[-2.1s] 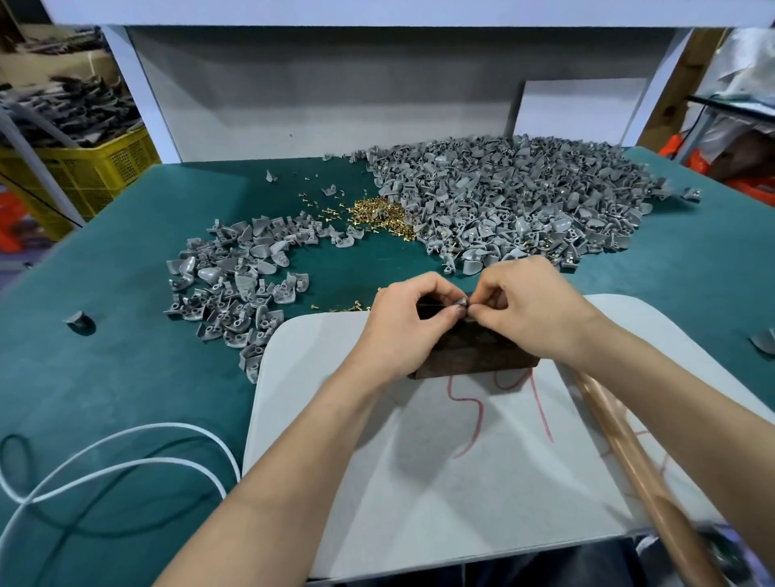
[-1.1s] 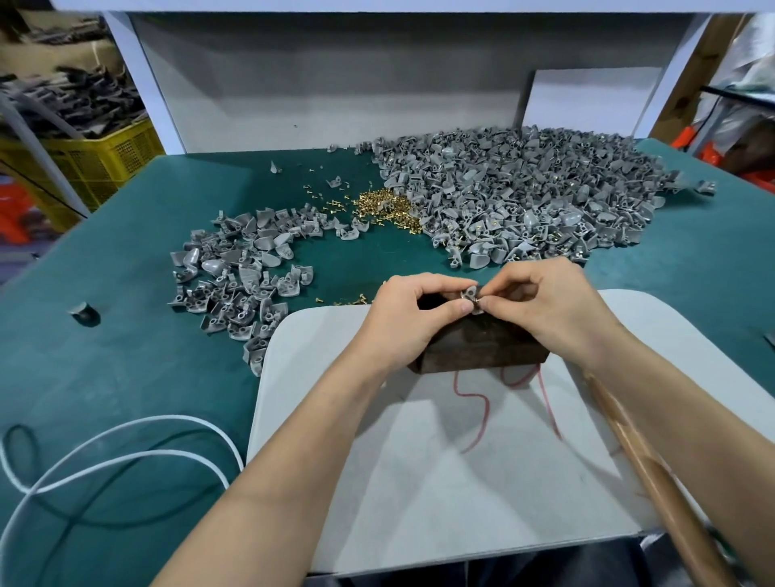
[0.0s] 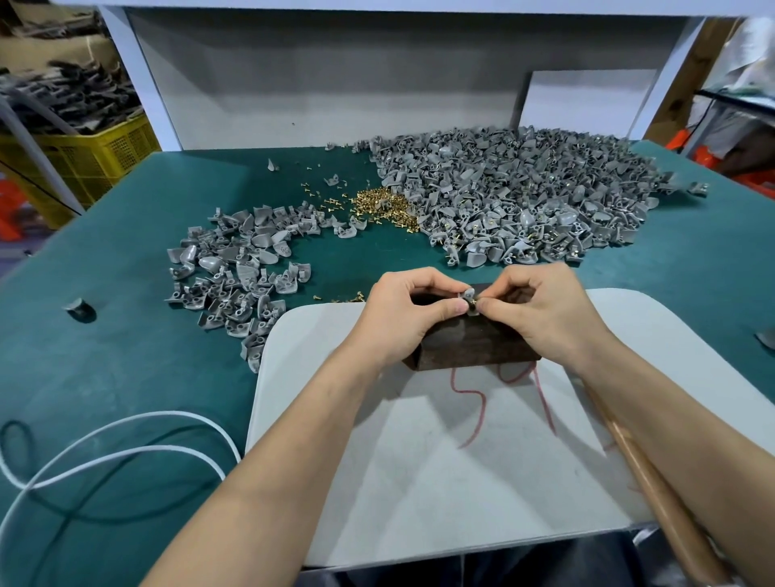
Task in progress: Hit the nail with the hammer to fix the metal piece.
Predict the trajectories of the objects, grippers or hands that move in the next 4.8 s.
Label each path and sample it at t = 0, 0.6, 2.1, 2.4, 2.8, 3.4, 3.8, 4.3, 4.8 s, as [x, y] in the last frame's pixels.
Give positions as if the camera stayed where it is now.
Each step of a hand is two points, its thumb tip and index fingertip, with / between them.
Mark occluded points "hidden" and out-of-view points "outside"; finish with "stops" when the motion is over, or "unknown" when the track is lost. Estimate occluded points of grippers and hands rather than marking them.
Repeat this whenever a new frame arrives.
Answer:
hammer with wooden handle: [630, 448] [630, 448] [630, 448] [613, 415] [691, 382] [645, 399] [638, 397] [639, 396] [618, 408]
left hand: [464, 305]/[466, 291] [465, 306]/[467, 292] [468, 308]/[470, 296] [464, 311]/[462, 303] [462, 312]/[467, 308] [460, 310]/[462, 304] stops
right hand: [474, 305]/[479, 309] [475, 305]/[482, 309] [479, 298]/[483, 304] [543, 307]/[564, 326] [581, 298]/[592, 322] [516, 275]/[540, 323] [495, 269]/[532, 304] [495, 260]/[535, 294] [481, 272]/[511, 304]

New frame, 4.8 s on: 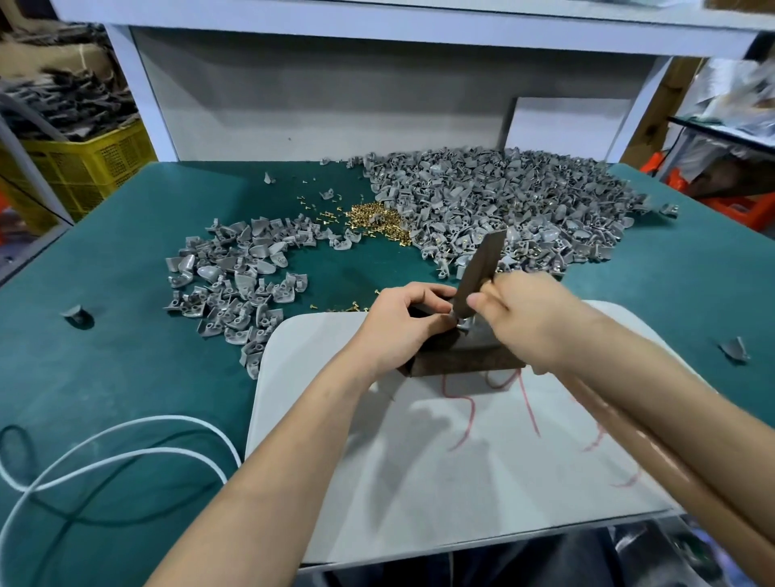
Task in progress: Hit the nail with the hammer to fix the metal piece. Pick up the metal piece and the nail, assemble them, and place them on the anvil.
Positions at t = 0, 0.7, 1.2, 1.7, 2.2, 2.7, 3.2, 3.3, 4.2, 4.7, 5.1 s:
hammer with wooden handle: [593, 408] [608, 395] [602, 395] [574, 410] [575, 411] [589, 424] stops
small gray metal piece with brass nail: [464, 323] [465, 319] [467, 292] [469, 295] [461, 302] [458, 303] [460, 306] [460, 307] [459, 310] [469, 311] [466, 313]
left hand: [451, 321]/[450, 318] [452, 319]/[453, 317] [452, 299]/[463, 290] [449, 301]/[463, 284] [449, 303]/[464, 293] [454, 305]/[462, 298] [452, 307]/[457, 303] [451, 306]/[457, 302] [452, 307]/[457, 301] [461, 307]/[464, 304] [459, 309]/[460, 305]
right hand: [470, 284]/[498, 314] [483, 268]/[508, 301] [528, 292]/[545, 303] [514, 294]/[529, 306] [518, 294]/[535, 305] [459, 307]/[456, 298] [459, 305]/[463, 308] [461, 306]/[464, 310] [461, 310]/[465, 311] [476, 299]/[471, 306] [467, 311]/[468, 317]

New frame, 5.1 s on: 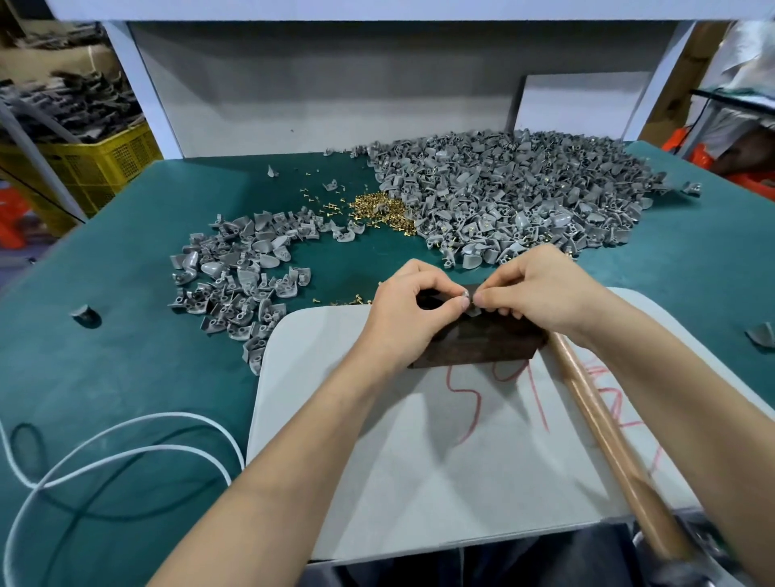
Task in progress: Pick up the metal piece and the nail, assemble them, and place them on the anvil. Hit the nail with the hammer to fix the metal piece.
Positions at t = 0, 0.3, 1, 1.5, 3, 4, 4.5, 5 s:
hammer with wooden handle: [597, 414] [597, 414] [597, 414] [597, 414] [597, 414] [628, 417] [644, 389] [645, 403]
left hand: [464, 301]/[465, 296] [459, 302]/[458, 301] [459, 299]/[462, 298] [460, 293]/[469, 293] [464, 310]/[458, 296] [450, 309]/[456, 303] stops
right hand: [473, 302]/[473, 308] [466, 300]/[470, 306] [472, 306]/[467, 307] [462, 310]/[466, 308] [539, 300]/[558, 304] [484, 266]/[507, 302] [494, 224]/[519, 265] [512, 242]/[526, 277]

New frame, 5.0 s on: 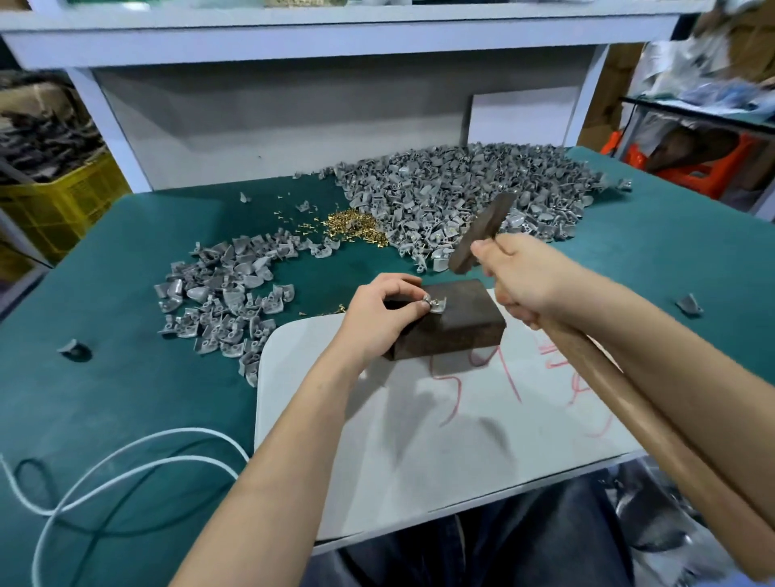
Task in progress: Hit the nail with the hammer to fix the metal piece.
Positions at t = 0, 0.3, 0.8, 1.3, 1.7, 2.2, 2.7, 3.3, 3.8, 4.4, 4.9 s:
hammer with wooden handle: [584, 357] [550, 377] [521, 376] [522, 378] [521, 383] [522, 383] [523, 381] [523, 390] [521, 388] [557, 362] [574, 341]
small gray metal piece with brass nail: [436, 304] [432, 276] [436, 280] [440, 284] [445, 290] [449, 296] [446, 293] [452, 291] [453, 292] [434, 288] [443, 304]
left hand: [424, 306]/[427, 300] [413, 284]/[423, 275] [417, 287]/[429, 275] [425, 285]/[440, 272] [440, 293]/[447, 281] [441, 300]/[448, 284] [433, 294]/[443, 281] [446, 290]/[454, 284] [445, 290]/[454, 286] [423, 284]/[429, 283] [430, 304]/[435, 297]
right hand: [471, 242]/[486, 270] [486, 265]/[494, 276] [440, 292]/[446, 288] [440, 293]/[451, 305] [447, 296]/[451, 309] [450, 300]/[458, 315] [449, 300]/[454, 309] [453, 306]/[460, 315] [450, 305]/[456, 319] [486, 272]/[480, 295] [472, 270]/[492, 281]

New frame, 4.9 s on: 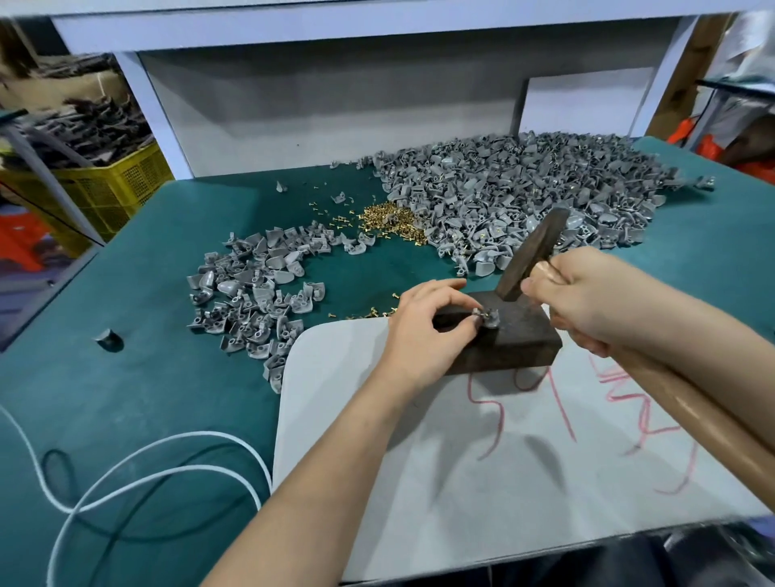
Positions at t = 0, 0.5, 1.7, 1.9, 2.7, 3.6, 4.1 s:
hammer with wooden handle: [654, 381] [645, 377] [639, 379] [644, 381] [622, 407] [626, 428] [626, 428]
right hand: [526, 283]/[550, 298] [504, 286]/[540, 303] [505, 267]/[538, 296] [500, 267]/[533, 295] [539, 284]/[541, 274] [504, 309]/[493, 320] [501, 311]/[491, 322]

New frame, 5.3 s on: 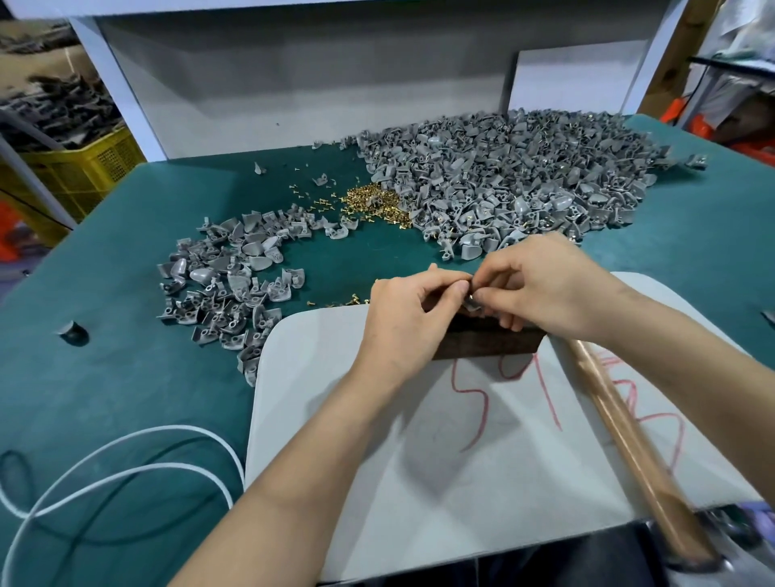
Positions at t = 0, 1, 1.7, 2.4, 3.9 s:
hammer with wooden handle: [615, 414] [615, 414] [672, 352] [646, 372] [620, 391]
left hand: [457, 282]/[470, 280] [457, 279]/[466, 278] [462, 303]/[465, 291] [456, 306]/[456, 305] [459, 305]/[459, 309]
right hand: [474, 294]/[472, 302] [500, 280]/[494, 281] [548, 240]/[574, 268] [505, 228]/[524, 276] [494, 240]/[510, 281]

